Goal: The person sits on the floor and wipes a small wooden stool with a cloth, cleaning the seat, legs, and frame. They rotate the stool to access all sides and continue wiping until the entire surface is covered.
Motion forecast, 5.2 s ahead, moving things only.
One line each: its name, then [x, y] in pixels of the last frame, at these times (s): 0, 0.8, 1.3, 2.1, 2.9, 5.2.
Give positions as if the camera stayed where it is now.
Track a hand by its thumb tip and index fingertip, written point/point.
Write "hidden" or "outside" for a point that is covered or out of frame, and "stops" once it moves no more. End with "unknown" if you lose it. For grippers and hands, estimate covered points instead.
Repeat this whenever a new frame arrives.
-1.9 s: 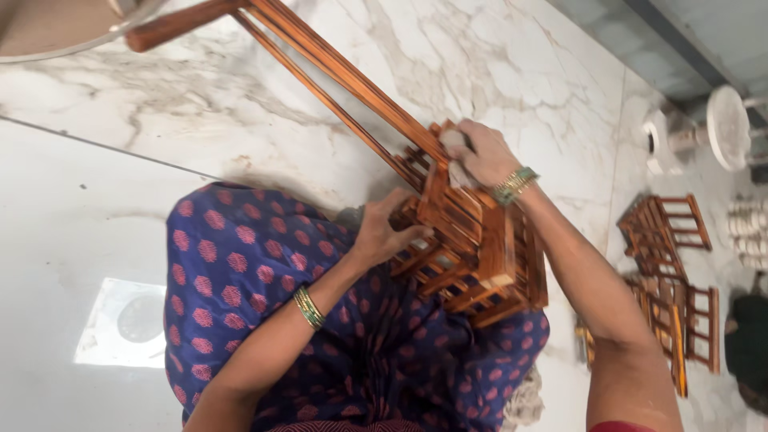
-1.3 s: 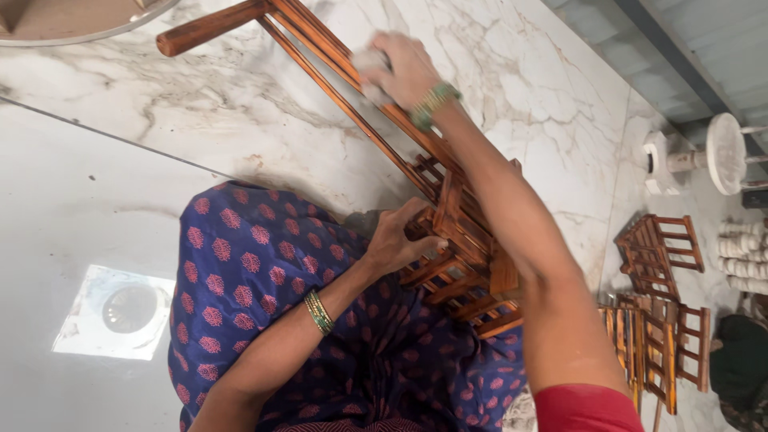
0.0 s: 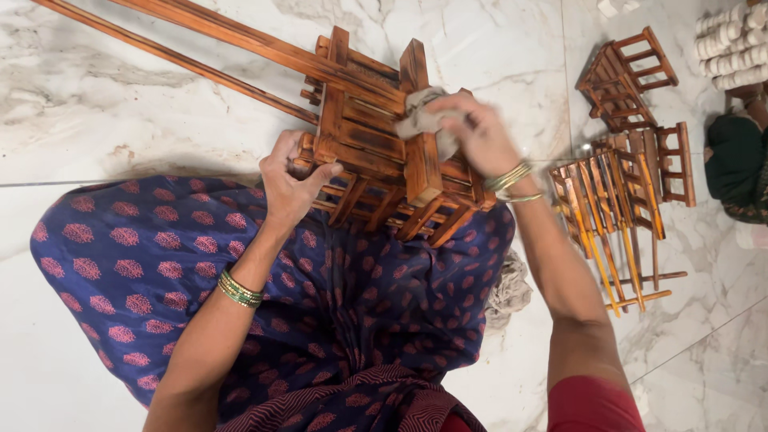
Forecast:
large wooden model cart: [378, 138] [376, 130] [372, 124] [361, 45] [313, 14] [55, 93]
grey wiping cloth: [426, 118] [436, 101] [482, 199] [468, 213] [394, 185] [542, 249]
left hand: [338, 162]/[318, 141] [334, 164]/[312, 142] [337, 160]/[302, 129] [328, 10]/[326, 28] outside unknown
right hand: [439, 119]/[425, 105] [435, 109]/[429, 95] [501, 205]/[490, 188] [484, 220]/[491, 208] [411, 161]/[408, 163] [558, 247]/[577, 236]

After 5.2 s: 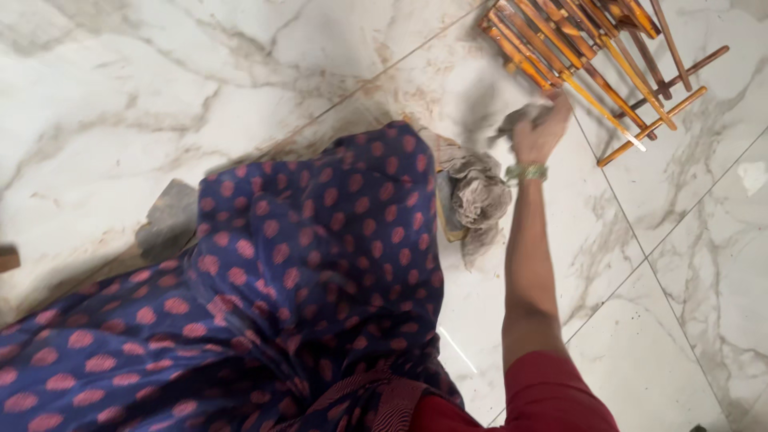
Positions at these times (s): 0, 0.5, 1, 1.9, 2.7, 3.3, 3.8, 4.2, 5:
small yellow-brown wooden model cart: [558, 30] [540, 38] outside [139, 119] [129, 126] [106, 129] [103, 147] [88, 150] [79, 136]
grey wiping cloth: [514, 124] [558, 87] outside outside [165, 180] [194, 174] [235, 131] [162, 129] [116, 153]
right hand: [531, 111]/[548, 87] [594, 46]/[612, 33] outside outside [198, 190]/[156, 179] [210, 164]/[195, 135] [261, 139]/[236, 134] [193, 143]/[169, 135] [143, 169]/[96, 155]

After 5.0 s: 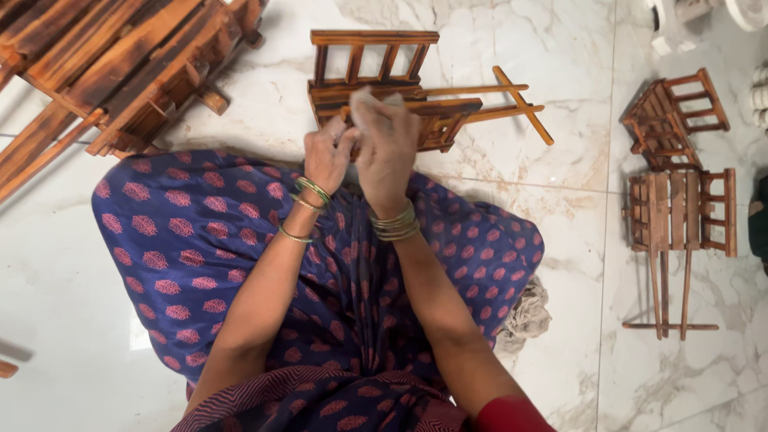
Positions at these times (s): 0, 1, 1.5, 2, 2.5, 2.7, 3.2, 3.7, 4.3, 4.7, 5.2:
small yellow-brown wooden model cart: [378, 86] [382, 97] [382, 91] [384, 93] [378, 95] [377, 100] [381, 96] [380, 99] [384, 102] [386, 97] [383, 95]
grey wiping cloth: [372, 108] [465, 127] [452, 131] [442, 133] [433, 136] [430, 142] [395, 152] [393, 158] [369, 157] [369, 158] [408, 156]
left hand: [354, 126]/[347, 136] [356, 123]/[348, 138] [356, 105]/[353, 113] [361, 112]/[356, 118] [358, 124]/[348, 120] [358, 128]/[345, 119] [362, 126]/[350, 122] [365, 129]/[356, 125] [372, 142]/[358, 140] [369, 137]/[355, 134] [368, 126]/[354, 125]
right hand: [372, 128]/[365, 101] [475, 128]/[482, 105] [455, 146]/[454, 129] [449, 143]/[447, 127] [429, 147]/[431, 129] [425, 152]/[427, 139] [401, 158]/[406, 128] [404, 174]/[403, 154] [373, 162]/[368, 143] [377, 167]/[376, 158] [422, 153]/[434, 139]

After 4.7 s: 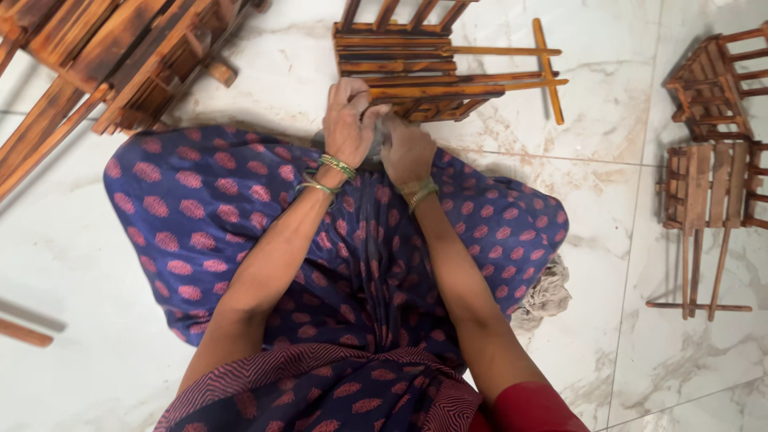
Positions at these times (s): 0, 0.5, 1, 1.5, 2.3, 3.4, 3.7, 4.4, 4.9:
small yellow-brown wooden model cart: [402, 62] [399, 60] [394, 60] [391, 53] [395, 51] [447, 69] [442, 51] [444, 43] [499, 77]
grey wiping cloth: [384, 130] [426, 127] [415, 127] [377, 142] [482, 83] [487, 108] [483, 91] [514, 115] [537, 143]
left hand: [384, 107]/[369, 104] [382, 95]/[368, 94] [376, 87]/[364, 86] [367, 82]/[353, 80] [382, 107]/[366, 110] [398, 54]/[377, 25] [393, 85]/[388, 68] [384, 57]/[378, 12] [452, 126]/[444, 101]
right hand: [392, 138]/[391, 129] [440, 122]/[454, 107] [423, 129]/[431, 113] [391, 154]/[389, 135] [490, 95]/[500, 68] [483, 112]/[495, 111] [488, 89]/[503, 83] [518, 122]/[533, 106] [546, 146]/[560, 126]

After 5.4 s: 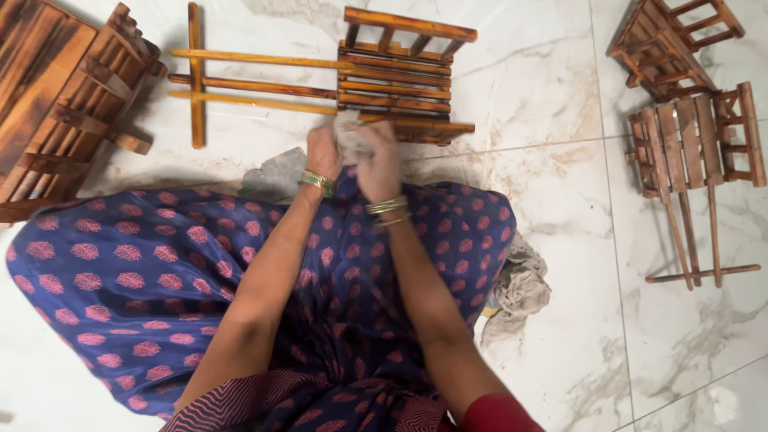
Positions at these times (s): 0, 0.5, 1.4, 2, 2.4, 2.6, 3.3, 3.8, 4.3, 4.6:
small yellow-brown wooden model cart: [398, 82] [395, 76] [398, 72] [409, 51] [405, 53] [404, 55] [410, 67] [409, 68] [409, 63] [408, 70]
grey wiping cloth: [353, 137] [375, 123] [389, 163] [430, 149] [479, 58] [458, 109] [427, 147] [406, 117] [391, 133] [385, 114]
left hand: [357, 128]/[352, 117] [362, 104]/[350, 102] [361, 81]/[354, 93] [367, 26]/[351, 50] [364, 27]/[346, 51] [363, 34]/[347, 59] [363, 45]/[347, 67] [366, 51]/[352, 75] [369, 46]/[354, 69] [366, 56]/[352, 76]
right hand: [368, 152]/[359, 127] [382, 134]/[388, 119] [404, 160]/[399, 136] [448, 143]/[442, 124] [481, 84]/[485, 59] [463, 113]/[466, 94] [433, 151]/[434, 129] [411, 129]/[405, 94] [402, 138]/[388, 107] [385, 133]/[377, 105]

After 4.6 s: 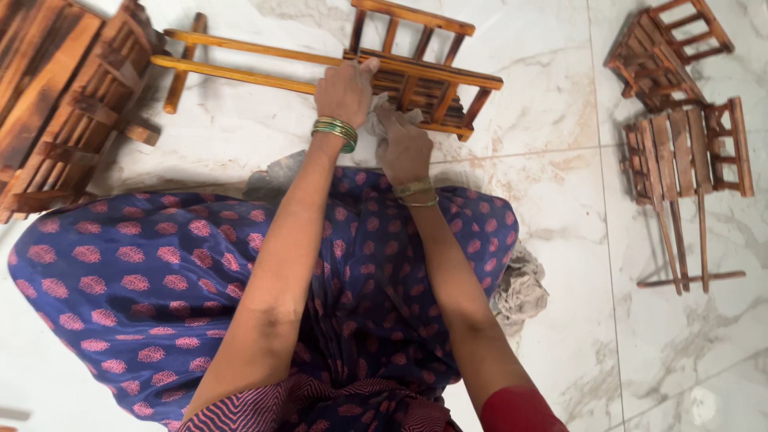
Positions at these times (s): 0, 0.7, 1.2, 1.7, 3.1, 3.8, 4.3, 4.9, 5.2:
small yellow-brown wooden model cart: [414, 74] [413, 70] [436, 73] [427, 78] [432, 81] [427, 78] [424, 79] [428, 83] [421, 78]
grey wiping cloth: [390, 118] [419, 123] [392, 141] [368, 158] [252, 124] [279, 127] [242, 82] [273, 16] [305, 79]
left hand: [373, 59]/[358, 78] [370, 44]/[355, 70] [425, 95]/[416, 99] [282, 136]/[257, 109] [286, 168]/[260, 152] [281, 163]/[256, 148] [283, 162]/[260, 150] [279, 148]/[262, 137] [280, 137]/[266, 129]
right hand: [389, 136]/[383, 108] [415, 134]/[415, 115] [373, 172]/[376, 161] [380, 156]/[372, 136] [276, 119]/[250, 94] [285, 117]/[280, 109] [254, 97]/[231, 72] [293, 27]/outside [325, 91]/[305, 73]

